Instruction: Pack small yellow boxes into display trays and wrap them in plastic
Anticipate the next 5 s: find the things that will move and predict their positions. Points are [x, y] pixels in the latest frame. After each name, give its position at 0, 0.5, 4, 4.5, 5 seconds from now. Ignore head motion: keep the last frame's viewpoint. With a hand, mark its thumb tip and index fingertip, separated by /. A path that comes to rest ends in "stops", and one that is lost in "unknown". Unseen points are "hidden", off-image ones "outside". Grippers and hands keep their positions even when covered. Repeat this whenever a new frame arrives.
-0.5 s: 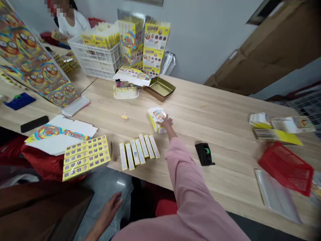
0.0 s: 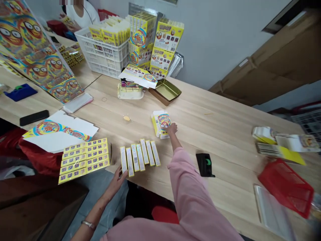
bunch of flat yellow printed cartons: [163, 123] [168, 125] [82, 178] outside hidden
left hand: [127, 171]/[125, 164] [119, 177]/[115, 173] [66, 183]/[75, 178] outside unknown
right hand: [163, 129]/[172, 124] [173, 126]/[173, 129] [111, 141]/[113, 140] unknown

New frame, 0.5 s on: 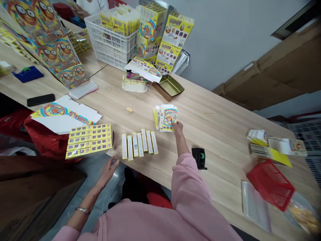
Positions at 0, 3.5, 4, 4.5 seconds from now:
bunch of flat yellow printed cartons: [169, 118] [89, 151] outside hidden
left hand: [119, 159]/[115, 156] [76, 151]/[82, 151] outside unknown
right hand: [173, 119]/[172, 122] [115, 124]/[116, 125] unknown

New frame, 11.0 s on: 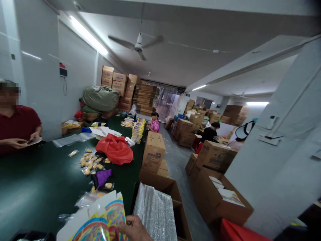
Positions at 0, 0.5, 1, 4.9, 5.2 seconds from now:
bunch of flat yellow printed cartons: [94, 224] outside outside outside outside
flat yellow cartoon carton: hidden [136, 212] outside hidden hidden
right hand: [116, 226]/[116, 228] [143, 217]/[138, 219] outside outside outside

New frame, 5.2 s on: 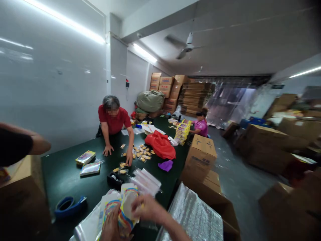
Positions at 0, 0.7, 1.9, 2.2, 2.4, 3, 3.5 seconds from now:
yellow cartoon box with flaps: [128, 208] [81, 228] [107, 199] [107, 203] [108, 199] [107, 221] [101, 220]
left hand: [122, 232]/[120, 208] [93, 209]/[81, 205] unknown
right hand: [130, 233]/[130, 224] [110, 160]/[113, 161] [110, 205]/[113, 196] [107, 203]/[107, 197] [116, 202]/[119, 196] [115, 207]/[122, 190] [115, 199]/[120, 181]

